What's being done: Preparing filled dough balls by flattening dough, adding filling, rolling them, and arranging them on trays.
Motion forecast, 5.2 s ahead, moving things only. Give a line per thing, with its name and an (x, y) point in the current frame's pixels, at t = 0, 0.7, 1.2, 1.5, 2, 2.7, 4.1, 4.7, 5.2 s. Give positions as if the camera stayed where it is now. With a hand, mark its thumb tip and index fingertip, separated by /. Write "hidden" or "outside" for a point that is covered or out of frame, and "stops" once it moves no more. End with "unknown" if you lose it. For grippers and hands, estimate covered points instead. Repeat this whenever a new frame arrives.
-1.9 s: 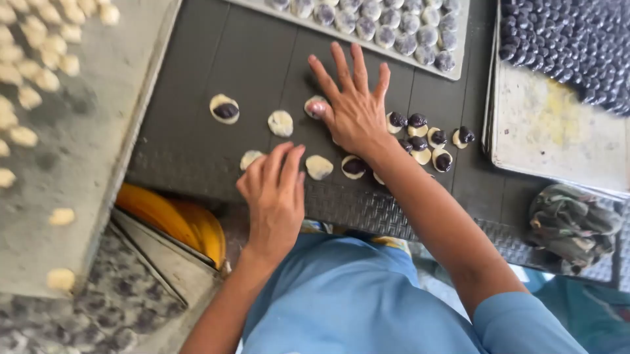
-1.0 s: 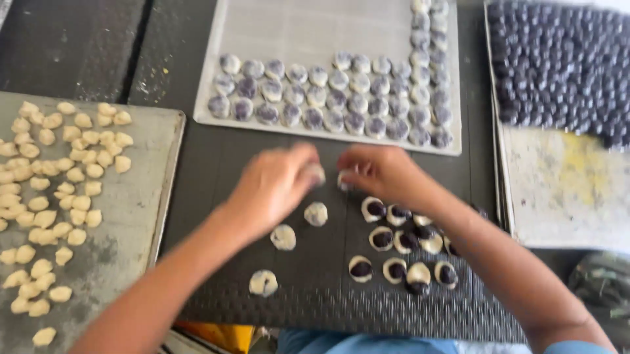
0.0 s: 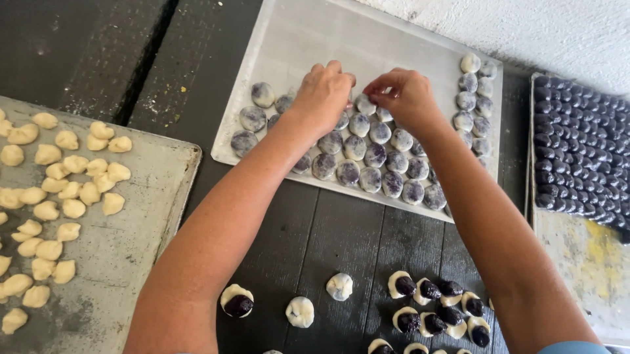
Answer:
sealed filled dough ball: (351, 94) (372, 100) (342, 96) (334, 90) (333, 131) hidden hidden hidden hidden
sealed filled dough ball: (339, 286) (339, 286) (339, 286) (339, 286) (339, 286) (353, 116) hidden hidden hidden
sealed filled dough ball: (273, 352) (273, 352) (273, 352) (273, 352) (273, 352) (273, 352) (273, 352) (273, 352) (283, 335)
left hand: (344, 105)/(344, 94) (363, 94)/(365, 105) (337, 96)/(344, 83) (332, 94)/(350, 73) (299, 250)/(306, 235) (294, 117)/(298, 111) (302, 72)/(312, 63) (198, 269)/(195, 248) outside/(184, 334)
right hand: (371, 98)/(365, 96) (354, 135)/(383, 95) (329, 135)/(356, 91) (313, 131)/(344, 83) (331, 166)/(336, 112) (330, 119)/(330, 108) (283, 119)/(312, 69) (273, 269)/(268, 260) outside/(268, 348)

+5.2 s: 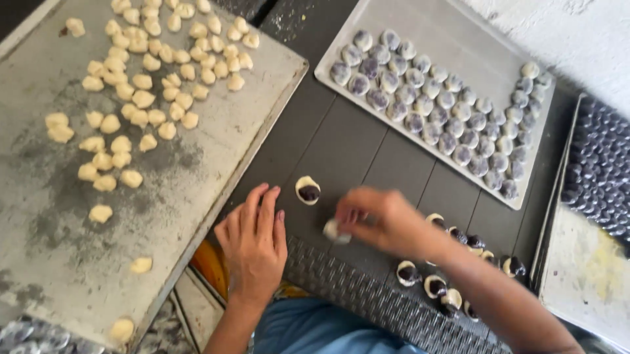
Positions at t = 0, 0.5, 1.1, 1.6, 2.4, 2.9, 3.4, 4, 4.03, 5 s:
sealed filled dough ball: (337, 231) (371, 25) hidden hidden hidden hidden hidden hidden hidden hidden
dough round with purple filling: (408, 273) (408, 273) (408, 273) (408, 273) (410, 277) (397, 278) (398, 292) (417, 297) (418, 296) (393, 277)
left hand: (279, 211)/(278, 191) (275, 207)/(268, 189) (271, 204)/(270, 190) (279, 206)/(274, 189) (429, 287)/(434, 284) (410, 294)/(423, 272) (408, 295)/(428, 288) (427, 309)/(421, 288) (424, 305)/(420, 287) (399, 293)/(401, 271)
right hand: (339, 229)/(339, 221) (370, 8)/outside (339, 41)/(372, 13) (367, 51)/(384, 12) (455, 276)/(456, 273) (420, 288)/(411, 290) (406, 302)/(415, 301) (423, 318)/(434, 309) (424, 324)/(437, 309) (408, 293)/(418, 279)

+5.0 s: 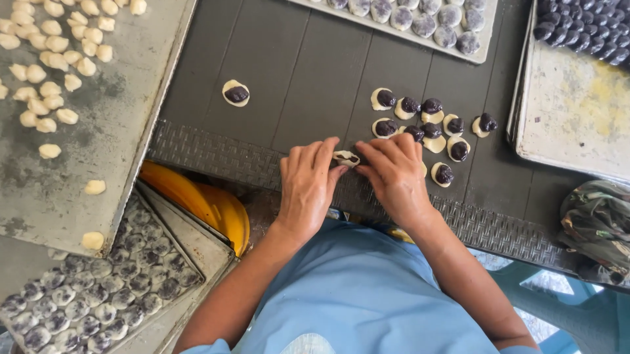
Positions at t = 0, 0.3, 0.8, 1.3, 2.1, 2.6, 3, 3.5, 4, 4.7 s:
dough round with purple filling: (385, 128) (385, 128) (385, 128) (385, 128) (390, 134) (385, 127) (365, 123) (356, 120) (348, 117) hidden
left hand: (345, 166)/(336, 139) (338, 168)/(348, 151) (291, 154)/(285, 122) (395, 130)/(397, 118) (386, 132)/(382, 133) (390, 128)/(388, 129) (363, 112)/(363, 112) (345, 117)/(354, 86) (338, 116)/(347, 108) (289, 131)/(294, 103)
right hand: (356, 164)/(360, 146) (343, 162)/(350, 155) (298, 146)/(294, 92) (400, 118)/(402, 113) (391, 143)/(393, 126) (377, 142)/(386, 120) (368, 134)/(372, 112) (346, 114)/(354, 118) (343, 121)/(354, 113) (301, 97)/(302, 45)

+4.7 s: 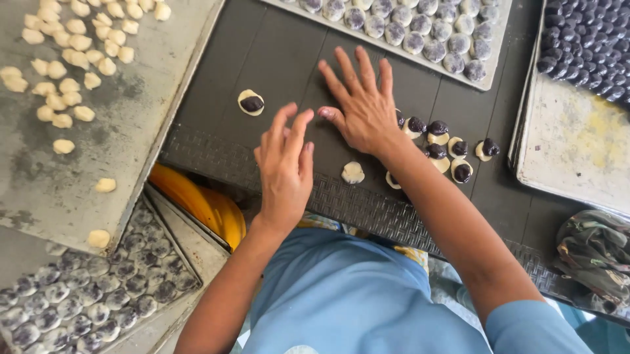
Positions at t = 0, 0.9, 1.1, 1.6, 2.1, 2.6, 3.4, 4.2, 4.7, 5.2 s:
dough round with purple filling: (393, 180) (397, 174) (394, 176) (398, 183) (407, 172) (395, 186) (388, 183) stops
left hand: (306, 144)/(314, 118) (406, 189)/(409, 177) (401, 186)/(409, 167) (400, 175)/(414, 160) (418, 177)/(416, 165) (404, 178)/(402, 181) (386, 184)/(393, 175) (345, 150)/(358, 129) (406, 115)/(403, 114) (394, 124)/(392, 111)
right hand: (318, 112)/(322, 63) (407, 169)/(411, 165) (404, 175)/(406, 177) (397, 189)/(404, 180) (408, 179)/(413, 178) (401, 189)/(408, 189) (387, 187)/(398, 183) (352, 161)/(357, 107) (428, 104)/(431, 82) (397, 111)/(399, 114)

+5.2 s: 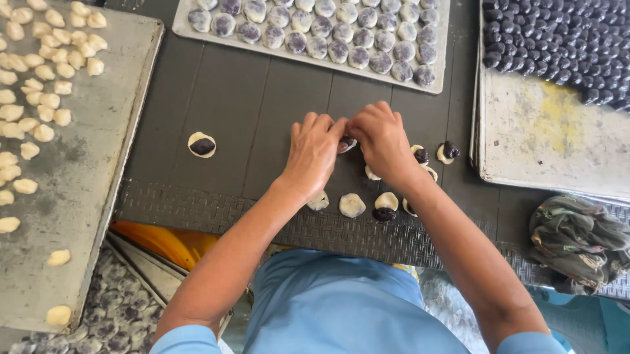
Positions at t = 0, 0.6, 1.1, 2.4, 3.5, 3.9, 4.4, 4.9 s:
dough round with purple filling: (345, 144) (335, 142) (338, 139) (334, 134) stops
dough round with purple filling: hidden hidden hidden hidden (377, 139) (373, 151) (366, 151) (380, 164)
left hand: (348, 145)/(344, 132) (341, 148)/(336, 146) (333, 128)/(344, 123) (314, 141)/(317, 116) (371, 150)/(374, 145) (363, 161)/(363, 146) (367, 163)/(361, 153) (379, 155)/(380, 145)
right hand: (349, 131)/(352, 133) (336, 152)/(337, 136) (335, 148)/(336, 130) (323, 111)/(333, 103) (373, 140)/(378, 138) (372, 157)/(375, 148) (364, 155)/(367, 148) (368, 165)/(376, 150)

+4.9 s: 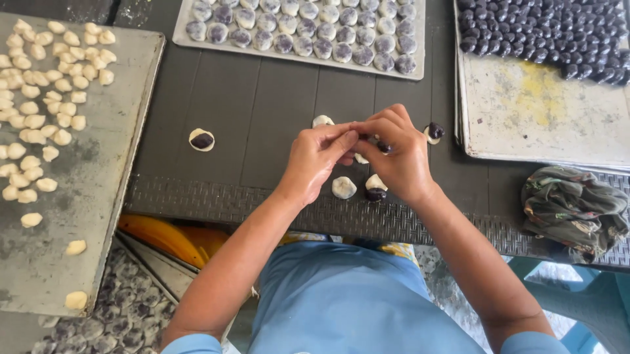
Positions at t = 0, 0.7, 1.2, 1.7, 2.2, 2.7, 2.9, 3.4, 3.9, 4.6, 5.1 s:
dough round with purple filling: (357, 137) (478, 197) (468, 188) (464, 183) (461, 178) (447, 179) stops
dough round with purple filling: (376, 188) (376, 188) (376, 188) (376, 188) (376, 188) (376, 188) (381, 189) (381, 182) (384, 189) (395, 188) (389, 193)
left hand: (360, 133)/(361, 126) (464, 183)/(492, 166) (447, 177)/(454, 178) (450, 187)/(456, 178) (449, 180)/(450, 183) (374, 167)/(385, 156) (377, 207)/(379, 185) (377, 186)/(377, 187) (378, 191)/(377, 182) (405, 191)/(400, 184) (388, 182)/(390, 185)
right hand: (350, 142)/(355, 128) (456, 201)/(475, 189) (458, 199)/(469, 186) (449, 184)/(457, 189) (449, 185)/(457, 188) (455, 144)/(449, 109) (445, 148)/(440, 116) (384, 174)/(385, 172) (393, 197)/(394, 176) (391, 195)/(400, 177) (395, 199)/(399, 188)

